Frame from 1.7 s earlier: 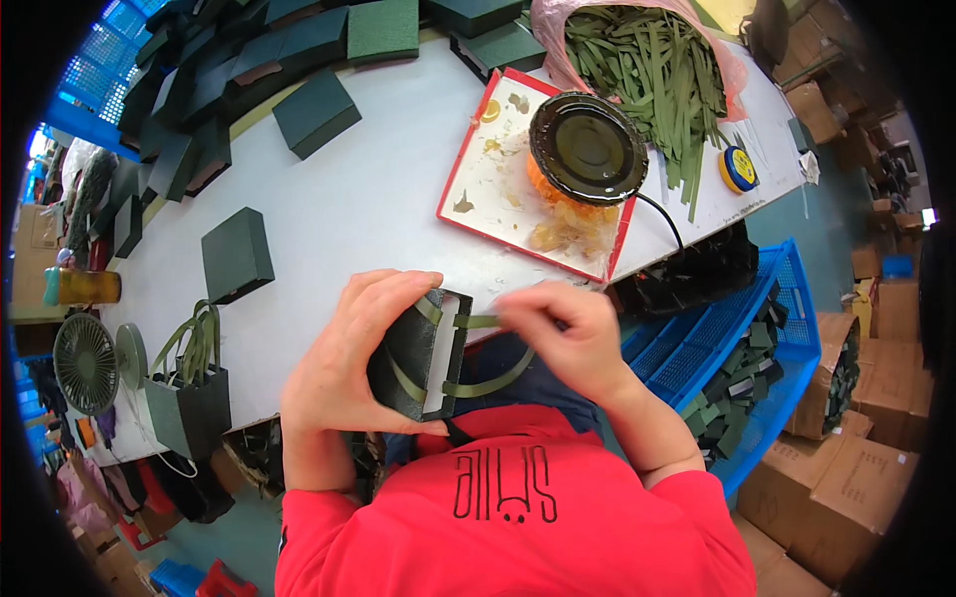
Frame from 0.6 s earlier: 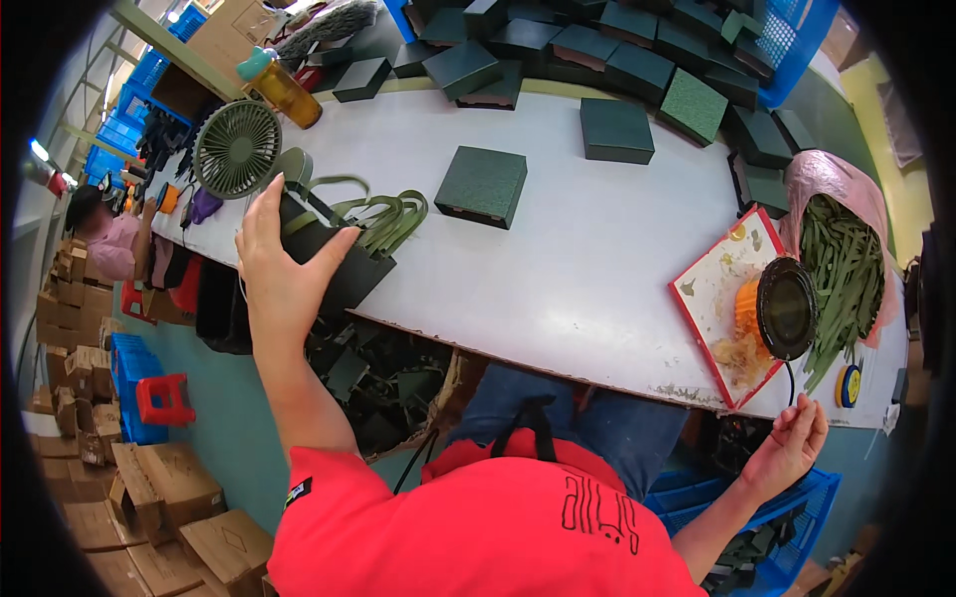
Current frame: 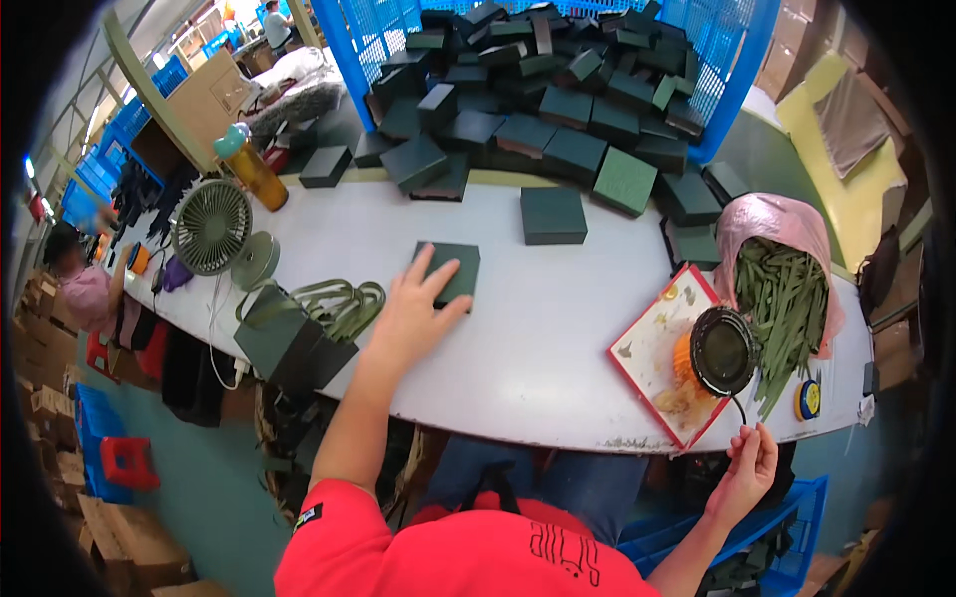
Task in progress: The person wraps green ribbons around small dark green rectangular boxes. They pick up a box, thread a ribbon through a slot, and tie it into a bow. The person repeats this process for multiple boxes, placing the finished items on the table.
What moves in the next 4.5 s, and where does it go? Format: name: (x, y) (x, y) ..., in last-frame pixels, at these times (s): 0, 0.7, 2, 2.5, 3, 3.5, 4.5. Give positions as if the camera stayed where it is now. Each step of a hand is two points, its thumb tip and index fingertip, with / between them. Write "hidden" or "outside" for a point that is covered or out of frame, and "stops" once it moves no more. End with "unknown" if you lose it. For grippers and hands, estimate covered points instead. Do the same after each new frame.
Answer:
dark green rectangular box: (450, 275) (509, 306) (537, 336) (537, 336) (537, 336) (526, 357) (540, 367)
green ribbon strip: hidden hidden hidden hidden hidden (775, 401) (696, 436)
left hand: (465, 310)/(447, 263) (507, 347)/(512, 291) (672, 493)/(682, 483) (595, 507)/(606, 497) (555, 378)/(559, 368) (487, 398)/(519, 321) (488, 409)/(542, 361)
right hand: (754, 437)/(757, 427) (762, 452)/(753, 455) (666, 493)/(665, 477) (797, 451)/(803, 443) (779, 429)/(780, 428) (762, 437)/(764, 431) (694, 441)/(687, 432)

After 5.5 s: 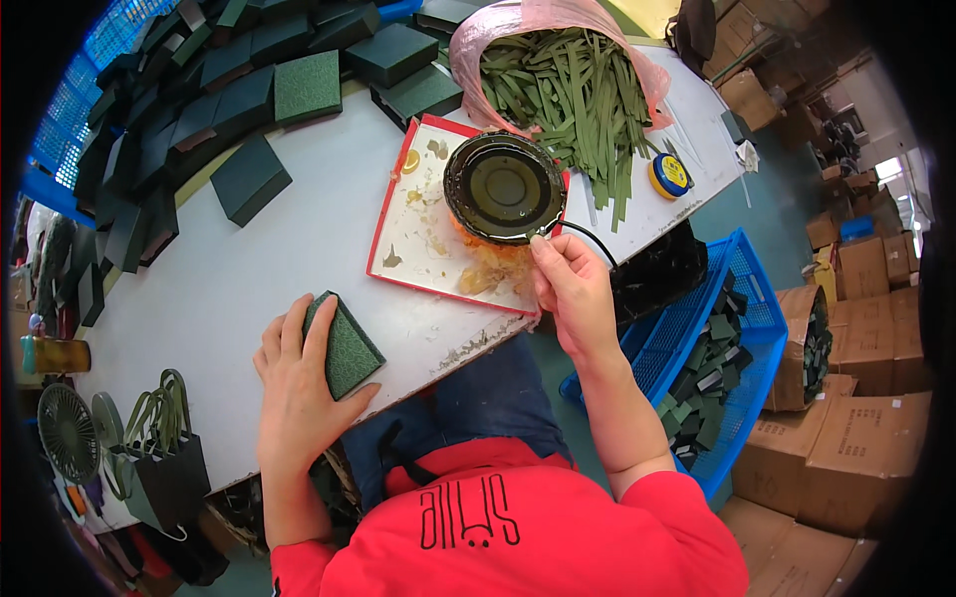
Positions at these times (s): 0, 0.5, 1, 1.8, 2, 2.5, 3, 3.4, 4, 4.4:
dark green rectangular box: (342, 346) (361, 341) (387, 377) (390, 379) (376, 366) (369, 381) (370, 382) (394, 383) (393, 381) (400, 390)
green ribbon strip: (541, 243) (546, 274) (434, 405) (440, 409) (446, 377) (480, 363) (508, 346) (504, 354) (506, 356) (476, 421)
left hand: (357, 392)/(327, 304) (384, 390)/(325, 289) (405, 419)/(387, 307) (402, 408)/(391, 313) (394, 403)/(367, 301) (385, 422)/(351, 321) (386, 426)/(353, 328) (404, 428)/(383, 327) (402, 429)/(383, 325) (408, 428)/(402, 325)
right hand: (539, 241)/(539, 257) (549, 272)/(550, 279) (438, 406)/(455, 413) (447, 390)/(450, 392) (498, 395)/(490, 409) (544, 325)/(515, 304) (584, 277)/(568, 276) (547, 245)/(532, 259) (543, 244)/(533, 263) (492, 353)/(490, 361)

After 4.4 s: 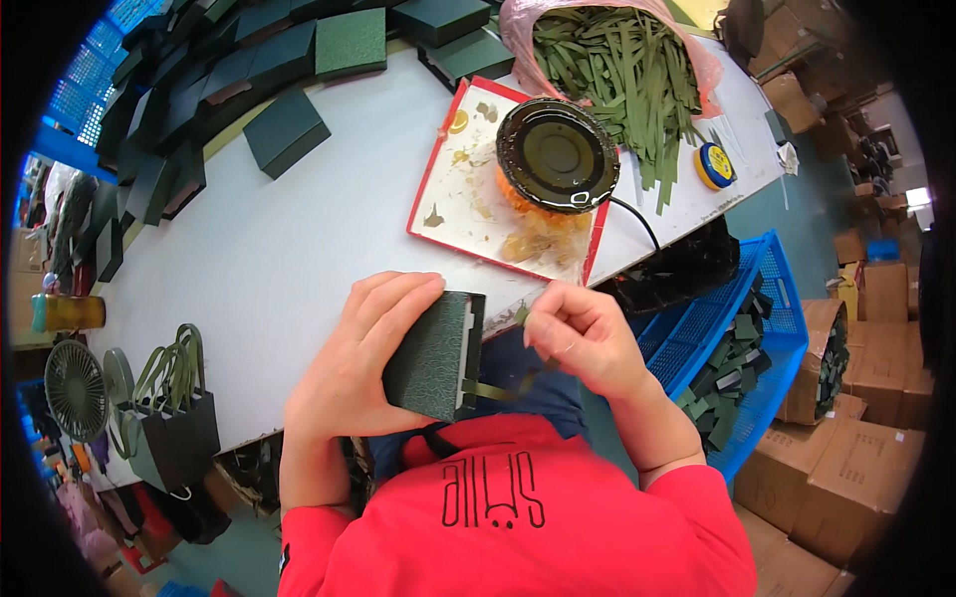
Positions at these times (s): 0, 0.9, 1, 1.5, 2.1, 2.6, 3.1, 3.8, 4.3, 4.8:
dark green rectangular box: (436, 355) (447, 376) (448, 376) (424, 366) (420, 346) (390, 328) (308, 306) (306, 304) (364, 307) (362, 309)
green ribbon strip: (511, 394) (501, 404) (501, 402) (515, 366) (503, 344) (536, 314) (308, 192) (277, 289) (361, 328) (362, 328)
green ribbon strip: hidden hidden hidden hidden hidden hidden hidden (672, 192) (626, 321) (608, 214)
left hand: (436, 396)/(442, 287) (442, 407)/(459, 308) (442, 407)/(459, 309) (427, 401)/(433, 293) (423, 388)/(421, 280) (409, 375)/(377, 263) (292, 303)/(267, 266) (314, 338)/(287, 356) (374, 354)/(378, 285) (373, 354)/(376, 279)
right hand: (534, 323)/(530, 331) (485, 343)/(509, 358) (483, 341)/(507, 356) (537, 287)/(520, 281) (531, 323)/(532, 337) (671, 270)/(659, 270) (713, 216)/(711, 217) (671, 210)/(678, 207) (655, 229)/(618, 234) (616, 215)/(604, 222)

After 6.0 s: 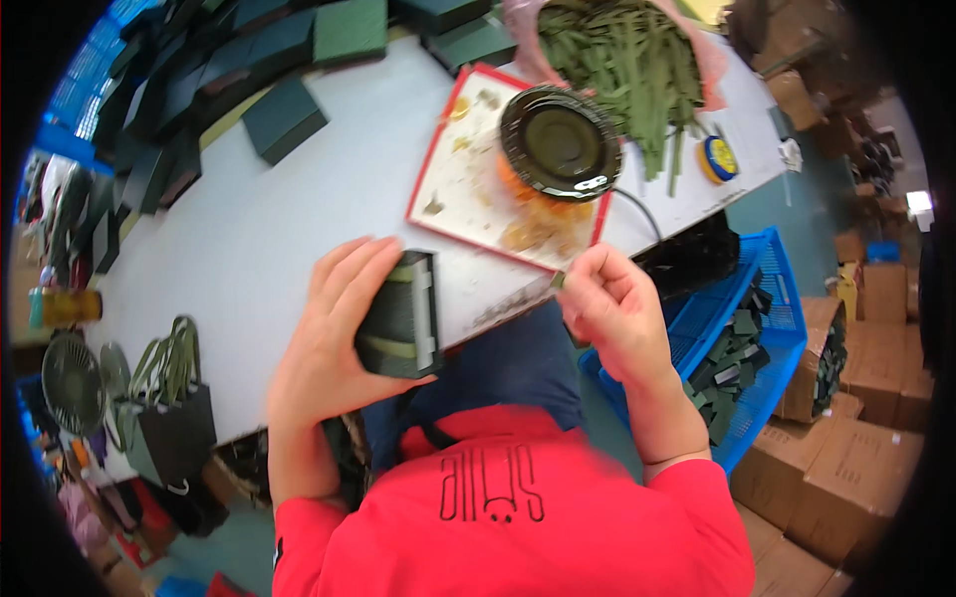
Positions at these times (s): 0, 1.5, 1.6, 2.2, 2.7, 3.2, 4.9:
dark green rectangular box: (400, 315) (415, 317) (411, 322) (412, 342) (408, 341) (438, 338) (445, 365)
green ribbon strip: (382, 345) (396, 349) (390, 359) (385, 372) (386, 369) (421, 366) (426, 392)
green ribbon strip: (560, 282) (483, 338) (487, 340) (543, 333) (551, 321) (555, 322) (525, 397)
left hand: (417, 370)/(397, 248) (422, 364)/(410, 253) (430, 370)/(412, 257) (425, 396)/(406, 275) (419, 391)/(407, 280) (447, 386)/(447, 277) (450, 396)/(464, 290)
right hand: (569, 281)/(574, 285) (536, 354)/(506, 347) (491, 393)/(470, 398) (599, 310)/(570, 287) (639, 270)/(624, 268) (595, 213)/(578, 227) (486, 332)/(501, 349)

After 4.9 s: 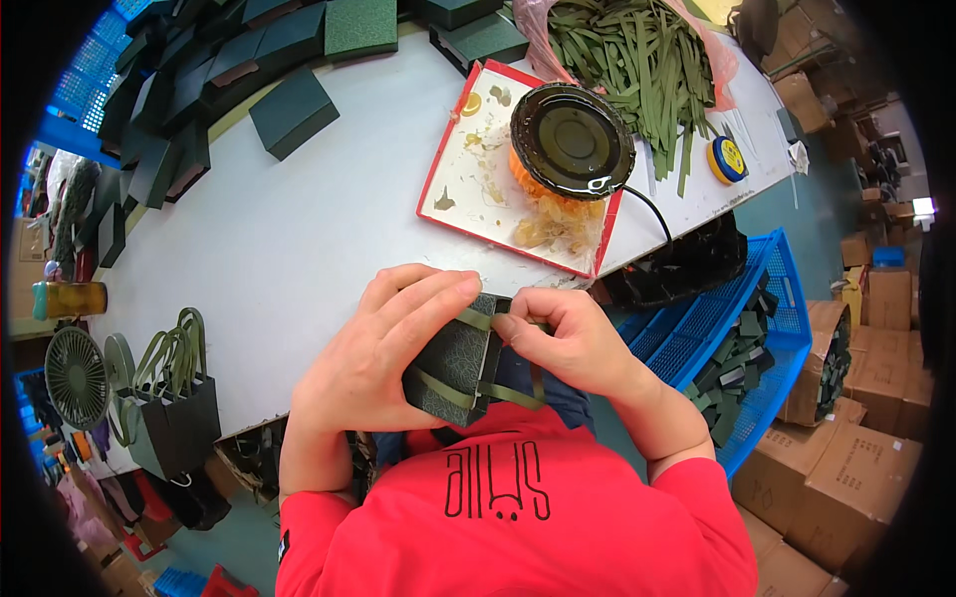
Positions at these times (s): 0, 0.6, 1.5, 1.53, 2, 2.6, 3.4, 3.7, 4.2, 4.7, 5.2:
dark green rectangular box: (456, 360) (447, 349) (432, 332) (430, 333) (433, 333) (461, 359) (427, 357) (452, 361) (361, 313) (358, 341) (411, 364)
green ribbon strip: (436, 387) (427, 377) (416, 362) (414, 363) (419, 368) (444, 394) (398, 389) (434, 398) (324, 342) (307, 336) (374, 365)
green ribbon strip: (535, 394) (530, 351) (559, 301) (570, 307) (552, 306) (513, 368) (537, 353) (502, 383) (480, 285) (486, 387) (509, 402)
left hand: (459, 391)/(478, 284) (448, 382)/(465, 280) (439, 375)/(440, 266) (437, 376)/(437, 266) (434, 369)/(443, 274) (453, 387)/(477, 300) (447, 406)/(421, 278) (450, 382)/(461, 302) (399, 400)/(306, 237) (326, 384)/(323, 243) (404, 464)/(382, 254)
right hand: (498, 327)/(512, 345) (523, 292)/(495, 309) (626, 252)/(604, 238) (644, 253)/(623, 241) (631, 303)/(614, 309) (511, 305)/(509, 314) (644, 294)/(642, 274) (491, 315)/(497, 310) (713, 265)/(697, 285) (632, 282)/(631, 270) (617, 289)/(594, 294)

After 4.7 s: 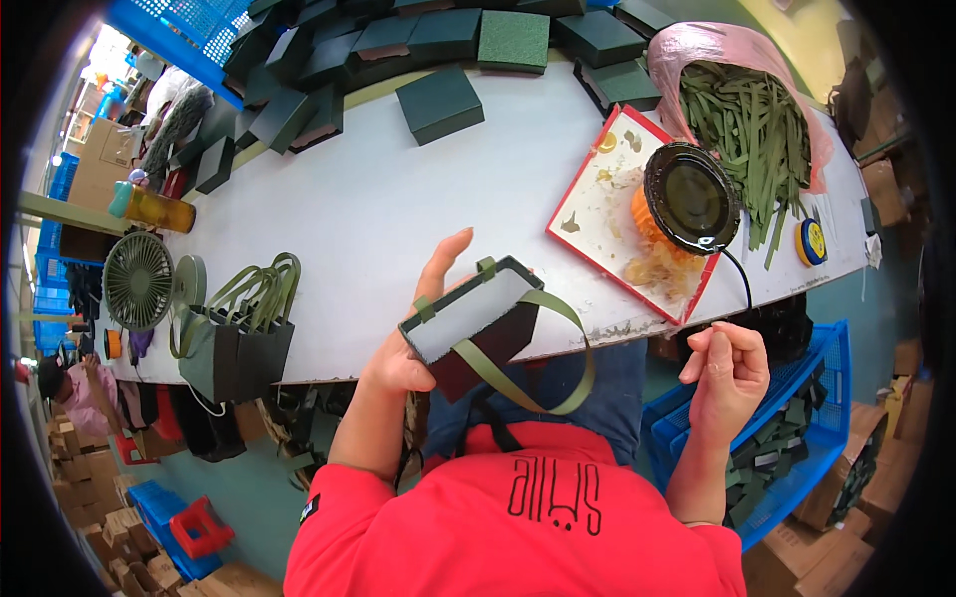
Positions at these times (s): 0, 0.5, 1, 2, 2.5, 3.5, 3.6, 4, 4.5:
dark green rectangular box: (472, 327) (516, 359) (534, 393) (525, 395) (511, 401) (322, 248) (304, 269) (268, 399) hidden
green ribbon strip: (424, 309) (481, 352) (522, 359) (525, 348) hidden hidden hidden hidden hidden
green ribbon strip: (577, 397) (593, 414) (580, 489) (590, 480) (567, 486) (347, 181) (323, 205) (251, 333) hidden
left hand: (435, 356)/(457, 231) (479, 449)/(513, 256) (488, 436)/(559, 303) (476, 388)/(568, 329) (489, 406)/(563, 347) (352, 267)/(304, 227) (335, 284)/(284, 252) (286, 405)/(241, 384) (502, 442)/(502, 421)
right hand: (715, 335)/(717, 324) (704, 337)/(684, 338) (580, 372)/(571, 340) (580, 320)/(574, 310) (540, 372)/(542, 355) (619, 341)/(620, 334) (616, 341)/(620, 338) (588, 349)/(604, 347) (532, 392)/(541, 394)

